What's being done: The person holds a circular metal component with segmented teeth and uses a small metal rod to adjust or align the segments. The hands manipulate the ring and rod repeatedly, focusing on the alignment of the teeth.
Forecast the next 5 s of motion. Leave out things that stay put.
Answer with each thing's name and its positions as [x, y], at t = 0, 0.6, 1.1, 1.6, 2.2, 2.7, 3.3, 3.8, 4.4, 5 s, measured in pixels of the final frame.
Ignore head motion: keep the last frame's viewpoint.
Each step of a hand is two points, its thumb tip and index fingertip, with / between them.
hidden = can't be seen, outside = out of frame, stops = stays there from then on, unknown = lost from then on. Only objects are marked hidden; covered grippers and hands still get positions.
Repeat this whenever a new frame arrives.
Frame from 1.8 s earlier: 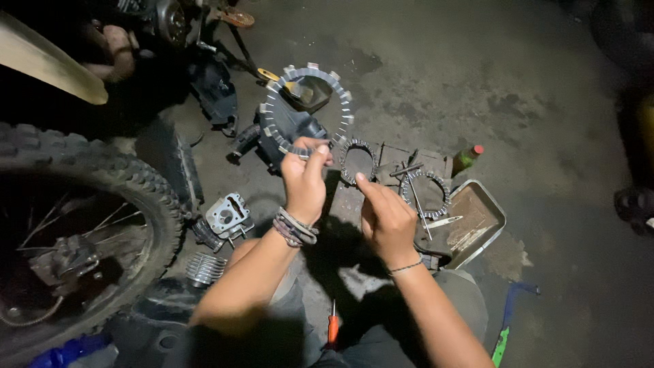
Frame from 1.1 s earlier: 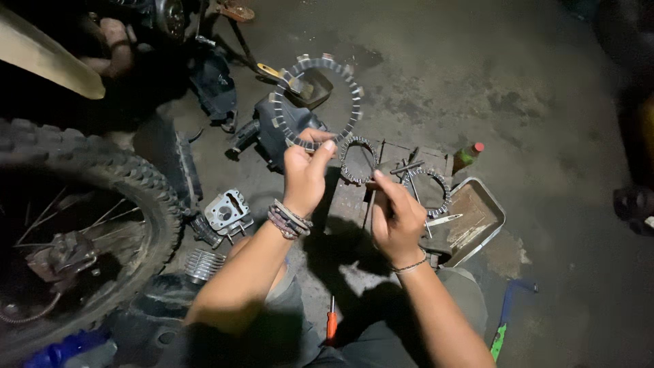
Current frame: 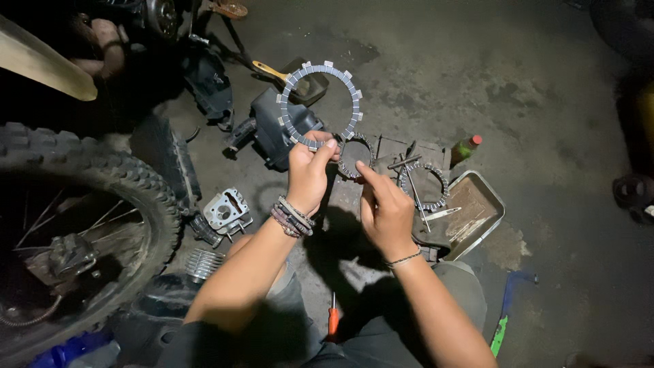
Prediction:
toothed clutch friction plate: [320, 106] [335, 117] [326, 112] [285, 93] [308, 101] [335, 115] [286, 90] [290, 92] [307, 100] [331, 116]
left hand: [333, 141]/[335, 139] [345, 152]/[347, 151] [339, 150]/[339, 150] [306, 128]/[309, 125] [326, 141]/[329, 136] [344, 156]/[347, 154] [308, 131]/[312, 134] [310, 130]/[314, 129] [324, 140]/[328, 137] [343, 155]/[345, 162]

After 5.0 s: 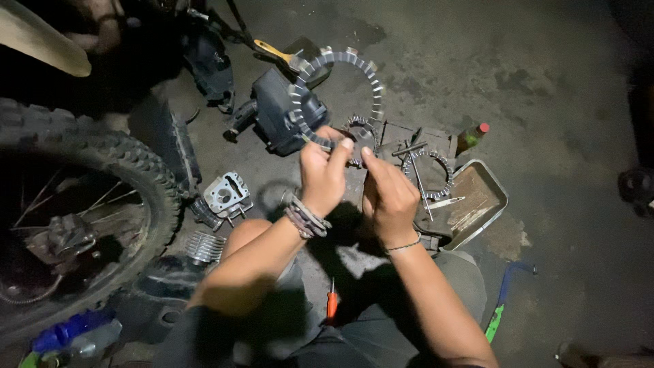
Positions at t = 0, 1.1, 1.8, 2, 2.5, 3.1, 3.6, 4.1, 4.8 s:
toothed clutch friction plate: [336, 99] [310, 83] [336, 100] [331, 97] [332, 99] [281, 72] [306, 80] [326, 88] [340, 101]
left hand: [348, 141]/[350, 147] [327, 125]/[331, 122] [347, 142]/[348, 140] [343, 140]/[346, 142] [344, 139]/[345, 141] [306, 115]/[310, 113] [328, 124]/[330, 122] [339, 134]/[340, 135] [349, 142]/[351, 145]

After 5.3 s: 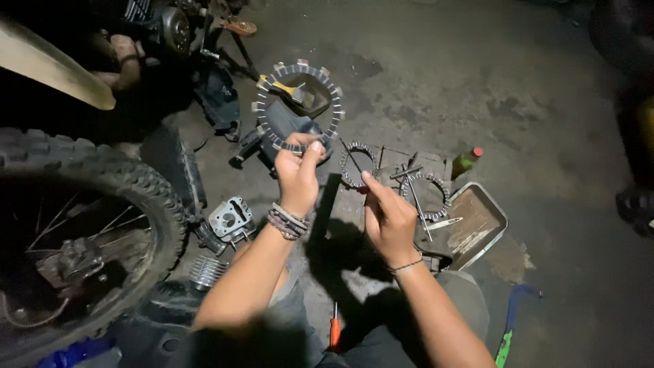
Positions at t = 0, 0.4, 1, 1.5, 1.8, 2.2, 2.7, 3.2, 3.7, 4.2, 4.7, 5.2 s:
toothed clutch friction plate: [298, 107] [316, 115] [318, 117] [336, 130] [323, 122] [282, 105] [313, 114] [336, 128] [342, 134] [289, 111] [307, 112] [320, 113]
left hand: [316, 143]/[320, 141] [330, 149]/[334, 146] [333, 152]/[335, 149] [348, 164]/[350, 163] [337, 158]/[340, 159] [304, 138]/[307, 136] [329, 151]/[331, 147] [346, 165]/[348, 165] [353, 167]/[355, 168] [312, 144]/[315, 147] [327, 148]/[328, 145] [336, 149]/[330, 146]

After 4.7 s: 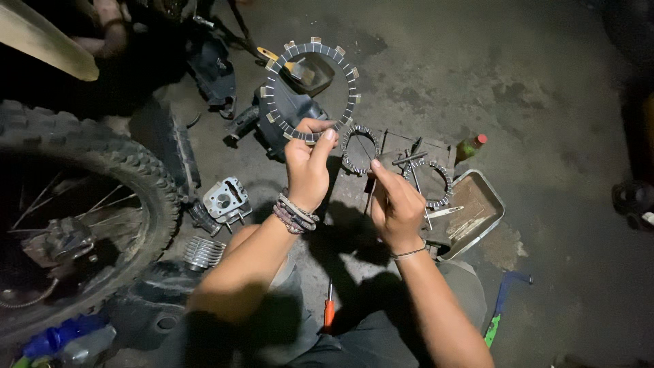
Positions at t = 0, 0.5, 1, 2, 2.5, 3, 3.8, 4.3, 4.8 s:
toothed clutch friction plate: [311, 91] [324, 93] [339, 99] [336, 103] [312, 86] [401, 120] [357, 103] stops
thin dark metal blade: [366, 150] [366, 150] [367, 145] [365, 146] [394, 139] [459, 124] [390, 134] [371, 137] [370, 136]
left hand: [330, 131]/[332, 128] [340, 133]/[334, 130] [346, 138]/[341, 136] [352, 142]/[346, 145] [330, 124]/[324, 121] [397, 159]/[392, 151] [359, 138]/[363, 142] stops
right hand: [382, 179]/[372, 162] [382, 180]/[371, 162] [387, 180]/[374, 161] [377, 183]/[368, 160] [402, 175]/[403, 150] [433, 155]/[465, 136] [399, 171]/[398, 147] [388, 174]/[380, 151] [389, 179]/[378, 152]

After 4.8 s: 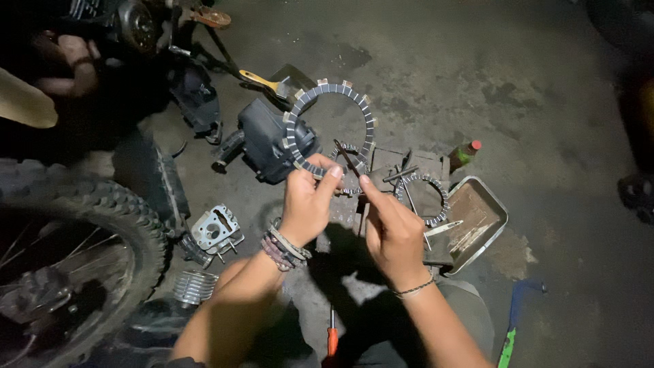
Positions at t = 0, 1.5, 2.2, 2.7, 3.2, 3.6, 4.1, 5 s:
toothed clutch friction plate: [329, 131] [304, 120] [324, 131] [339, 140] [277, 113] [295, 117] [293, 117] [308, 139]
thin dark metal blade: [349, 164] [344, 173] [349, 169] [351, 160] [343, 171] [347, 177] stops
left hand: [337, 167]/[341, 173] [316, 160]/[322, 167] [334, 170]/[338, 178] [346, 177]/[349, 188] [297, 152]/[302, 159] [311, 159]/[316, 163] [309, 158]/[316, 163] [313, 169]/[317, 172]
right hand: [375, 207]/[359, 180] [374, 211]/[355, 191] [374, 210]/[357, 187] [379, 206]/[362, 182] [373, 215]/[355, 192] stops

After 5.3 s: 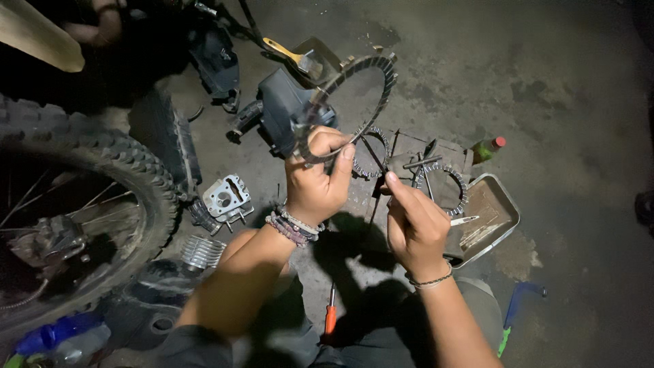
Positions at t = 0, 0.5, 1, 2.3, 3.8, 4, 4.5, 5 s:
toothed clutch friction plate: [345, 109] [320, 83] [348, 98] [307, 78] [327, 87] [329, 85] [369, 116] [368, 119]
left hand: [348, 143]/[350, 148] [335, 129]/[342, 135] [355, 141]/[362, 149] [325, 125]/[330, 131] [340, 133]/[345, 139] [341, 132]/[346, 139] [371, 165]/[372, 171] [370, 156]/[373, 165]

